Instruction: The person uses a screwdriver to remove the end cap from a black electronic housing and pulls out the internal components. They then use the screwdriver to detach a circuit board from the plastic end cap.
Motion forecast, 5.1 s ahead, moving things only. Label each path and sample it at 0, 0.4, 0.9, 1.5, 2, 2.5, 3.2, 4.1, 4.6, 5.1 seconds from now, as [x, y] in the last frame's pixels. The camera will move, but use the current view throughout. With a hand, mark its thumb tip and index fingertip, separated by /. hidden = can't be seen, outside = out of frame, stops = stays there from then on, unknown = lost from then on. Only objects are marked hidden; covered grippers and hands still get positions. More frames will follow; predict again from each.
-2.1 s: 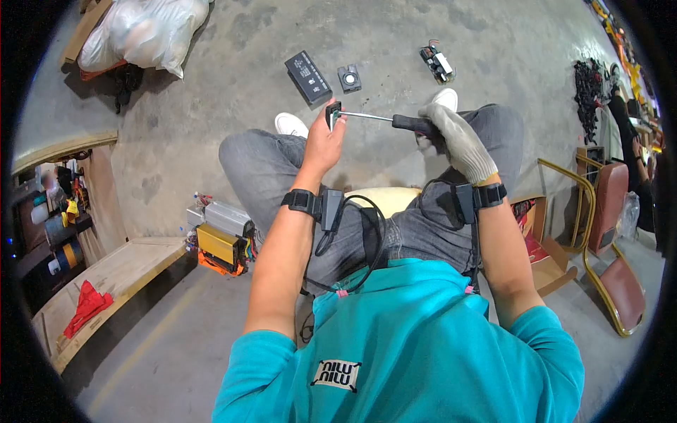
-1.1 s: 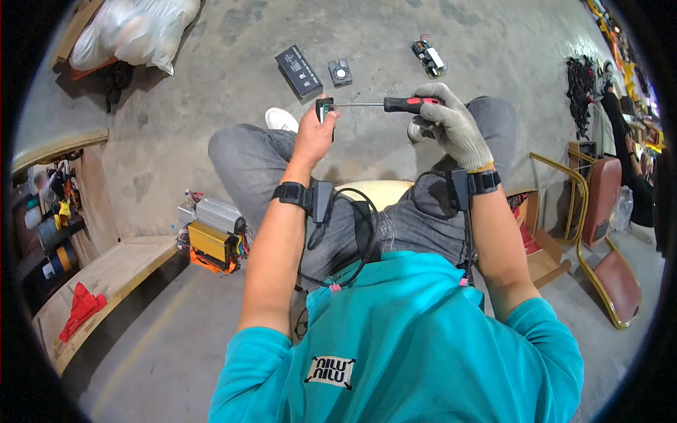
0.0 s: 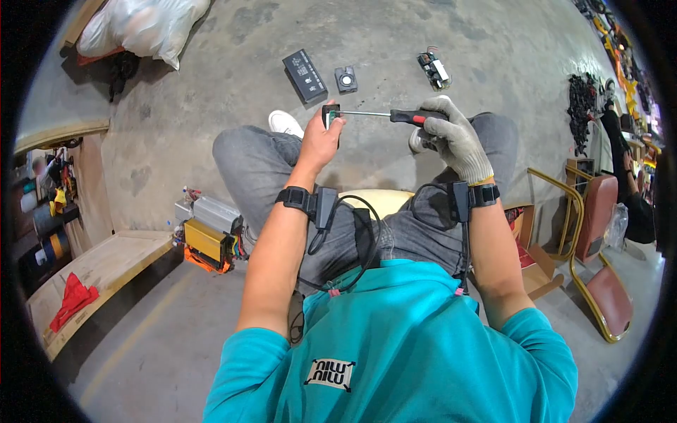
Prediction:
black and red screwdriver: [395, 115] [395, 114] [394, 117] [398, 115] [405, 111] [404, 114] [418, 98] [427, 96] [394, 122] [387, 126]
black vented plastic end cap: [331, 116] [331, 116] [331, 119] [331, 122] [327, 122] [329, 122] [339, 119] [335, 102] [316, 122] [326, 125]
small green circuit board: [331, 116] [331, 116] [329, 116] [326, 115] [316, 116] [318, 116] [332, 109] [324, 92] [308, 114] [321, 115]
right hand: [430, 113]/[421, 111] [431, 112]/[421, 109] [427, 115]/[419, 113] [431, 121]/[425, 111] [438, 115]/[431, 106] [437, 116]/[431, 107] [450, 107]/[444, 101] [460, 104]/[450, 99] [427, 124]/[418, 116] [417, 131]/[411, 121]

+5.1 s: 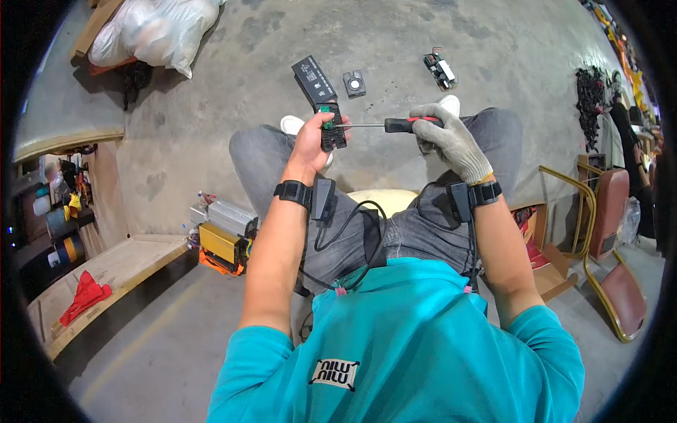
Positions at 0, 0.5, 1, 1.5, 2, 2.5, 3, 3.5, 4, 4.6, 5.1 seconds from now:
right hand: [418, 127]/[412, 118] [417, 125]/[412, 117] [417, 121]/[412, 123] [424, 114]/[418, 132] [418, 130]/[412, 126] [419, 126]/[412, 121] [424, 114]/[414, 111] [423, 116]/[415, 114] [423, 122]/[418, 117] [423, 121]/[417, 113] [424, 116]/[416, 109]

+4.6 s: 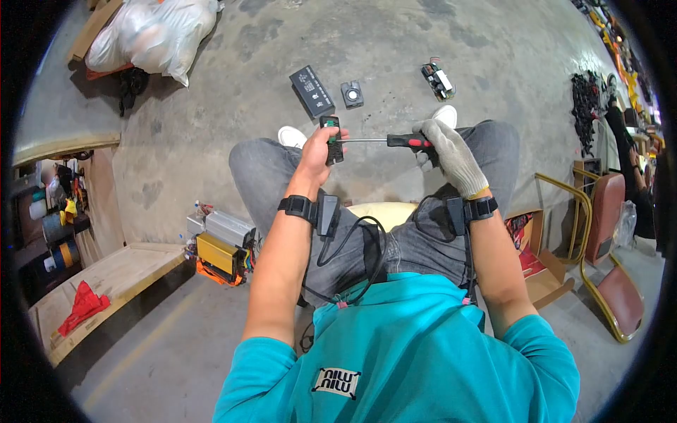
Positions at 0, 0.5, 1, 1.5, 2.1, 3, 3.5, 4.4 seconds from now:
black and red screwdriver: [391, 141] [391, 137] [391, 138] [392, 136] [423, 102] [364, 134] [366, 134] [393, 117]
black vented plastic end cap: [332, 141] [332, 140] [333, 140] [334, 138] [338, 134] [353, 139] [360, 136] [362, 139]
small green circuit board: [331, 131] [331, 131] [330, 130] [330, 130] [329, 125] [351, 130] [358, 122] [360, 129]
left hand: [331, 127]/[338, 124] [331, 126]/[339, 126] [330, 126]/[339, 125] [328, 125]/[343, 124] [329, 120]/[349, 117] [351, 115]/[361, 121] [356, 117]/[367, 110] [351, 114]/[371, 111]
right hand: [423, 137]/[418, 129] [425, 133]/[417, 125] [423, 135]/[415, 133] [424, 137]/[417, 125] [443, 119]/[429, 118] [362, 141]/[357, 126] [367, 143]/[362, 128] [375, 134]/[376, 131]

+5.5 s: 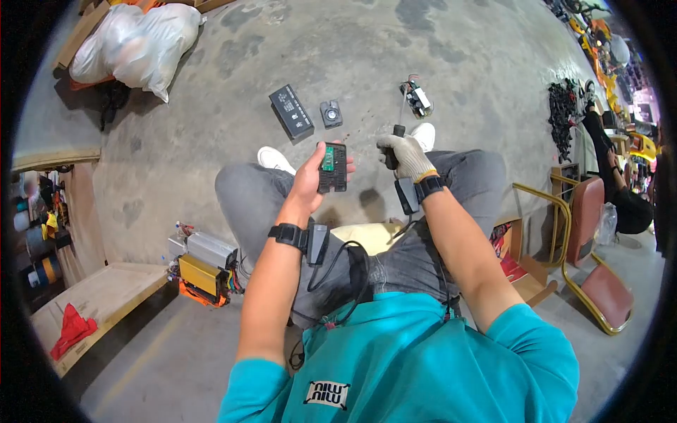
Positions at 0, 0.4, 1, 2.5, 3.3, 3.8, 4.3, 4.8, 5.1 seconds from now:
black and red screwdriver: [399, 130] [394, 120] [390, 115] [341, 161] [343, 163] [341, 165] [351, 158] [366, 147] [363, 147]
black vented plastic end cap: [333, 167] [321, 166] [319, 157] [331, 172] [334, 177] [336, 175] [335, 171] [339, 165] [340, 162]
small green circuit board: [329, 159] [316, 160] [314, 154] [332, 160] [338, 162] [339, 159] [340, 156] [345, 154] [350, 149]
left hand: [320, 141]/[343, 143] [309, 144]/[330, 143] [305, 140]/[328, 141] [320, 145]/[343, 149] [330, 145]/[349, 151] [333, 143]/[352, 150] [333, 143]/[349, 146] [340, 149]/[344, 141] [341, 154]/[344, 139]
right hand: [380, 138]/[381, 144] [381, 129]/[384, 138] [378, 122]/[380, 128] [336, 178]/[335, 145] [342, 175]/[342, 147] [343, 175]/[344, 146] [341, 168]/[347, 143] [350, 149]/[349, 157] [345, 158]/[350, 160]

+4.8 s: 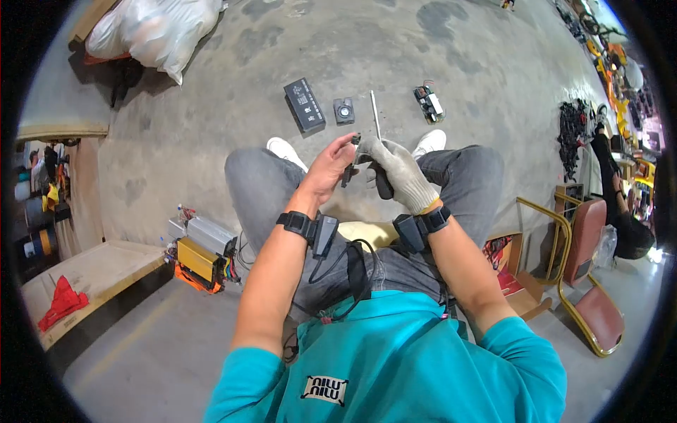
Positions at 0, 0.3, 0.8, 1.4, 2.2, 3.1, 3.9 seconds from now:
black and red screwdriver: [380, 145] [376, 144] [376, 144] [376, 142] [392, 138] [400, 157] [391, 163]
small green circuit board: [359, 149] [364, 145] [366, 147] [366, 146] hidden [391, 160] [382, 165]
left hand: [354, 144]/[358, 137] [354, 149]/[357, 135] [359, 152]/[358, 133] [360, 151]/[358, 130] [331, 128]/[360, 135] [348, 150]/[358, 149] [350, 151]/[360, 148]
right hand: [364, 144]/[361, 153] [358, 153]/[363, 156] [358, 155]/[366, 152] [356, 153]/[366, 149] [379, 142]/[377, 139] [387, 164]/[386, 166] [377, 172]/[380, 172]

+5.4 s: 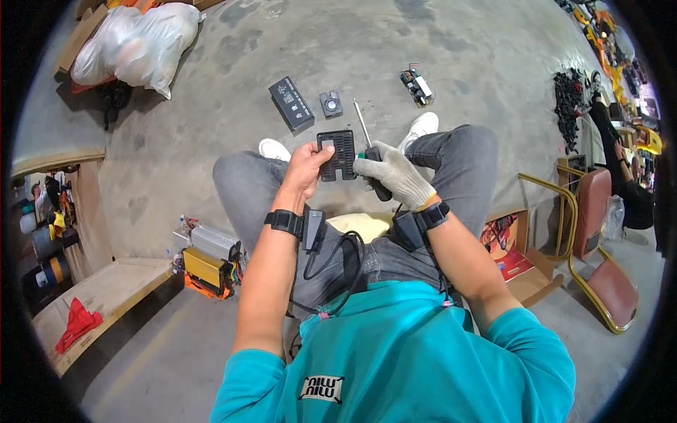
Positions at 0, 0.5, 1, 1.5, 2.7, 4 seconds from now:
black vented plastic end cap: [336, 155] [333, 148] [329, 152] [335, 155] [354, 157] [355, 155]
left hand: [331, 144]/[338, 147] [324, 140]/[335, 139] [321, 144]/[329, 138] [329, 152]/[334, 135] [349, 160]/[353, 144] [351, 159]/[356, 141]
right hand: [358, 165]/[363, 163] [357, 167]/[360, 164] [355, 165]/[360, 168] [365, 151]/[366, 147] [363, 152]/[370, 144] [364, 154]/[372, 147]

